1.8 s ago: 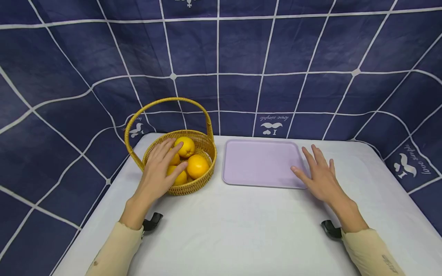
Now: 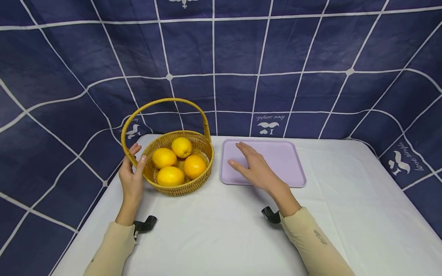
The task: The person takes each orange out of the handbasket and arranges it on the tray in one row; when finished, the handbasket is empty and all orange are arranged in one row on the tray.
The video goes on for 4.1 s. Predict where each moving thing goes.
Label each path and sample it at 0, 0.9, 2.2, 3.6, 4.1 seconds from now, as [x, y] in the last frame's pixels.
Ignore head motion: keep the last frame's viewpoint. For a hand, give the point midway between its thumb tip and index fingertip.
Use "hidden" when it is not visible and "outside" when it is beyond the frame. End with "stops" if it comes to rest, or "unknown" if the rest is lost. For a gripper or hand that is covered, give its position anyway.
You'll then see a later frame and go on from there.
orange: [195, 166] [195, 166] [192, 163] [224, 146] [229, 149]
right hand: [230, 153] [191, 155] [183, 165] [221, 142] [227, 144]

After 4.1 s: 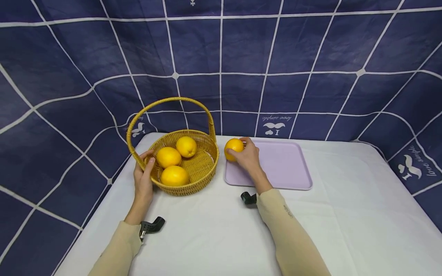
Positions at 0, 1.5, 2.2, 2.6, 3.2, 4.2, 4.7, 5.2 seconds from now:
orange: [175, 176] [175, 176] [175, 176] [175, 176] [175, 176] [174, 175] [179, 171] [198, 157]
right hand: [232, 144] [235, 137] [222, 133] [208, 144] [179, 155] [168, 179] [174, 171] [194, 153]

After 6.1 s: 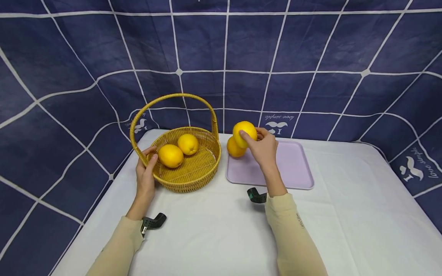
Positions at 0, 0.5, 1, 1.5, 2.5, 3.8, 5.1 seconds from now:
orange: [244, 134] [257, 141] [256, 147] stops
orange: [171, 156] [171, 156] [171, 156] [171, 156] [171, 156] [171, 156] [166, 165]
right hand: [245, 130] [259, 138] [258, 144] [261, 140] [240, 132] [176, 144] [161, 159]

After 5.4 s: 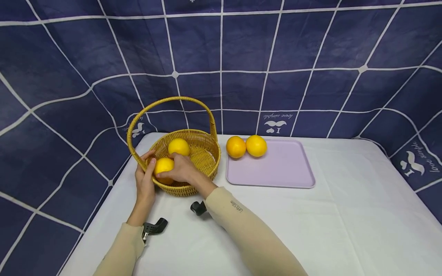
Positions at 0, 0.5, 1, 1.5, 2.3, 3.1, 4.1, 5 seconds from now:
orange: [165, 169] [172, 167] [191, 158] [228, 142] [269, 129] [278, 144] stops
right hand: [159, 167] [166, 162] [186, 154] [226, 138] [270, 123] [279, 139] [280, 138] [259, 131]

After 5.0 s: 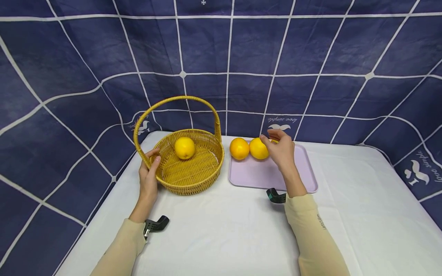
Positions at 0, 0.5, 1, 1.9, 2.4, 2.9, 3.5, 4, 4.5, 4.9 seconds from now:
orange: [184, 148] [184, 148] [184, 148] [184, 148] [184, 148] [175, 154] [171, 160] [178, 158] [192, 153] [211, 153]
right hand: [263, 133] [246, 137] [222, 139] [189, 141] [182, 139] [170, 149] [166, 159] [175, 155] [189, 150] [209, 149]

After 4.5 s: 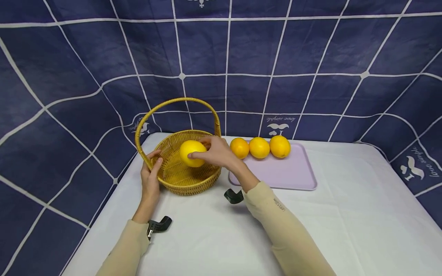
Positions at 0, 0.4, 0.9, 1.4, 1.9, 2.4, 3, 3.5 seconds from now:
orange: [193, 153] [212, 153] [250, 148] [281, 137] [301, 142] [300, 149] stops
right hand: [190, 150] [210, 149] [251, 145] [283, 134] [307, 139] [305, 147] [304, 147] [309, 150]

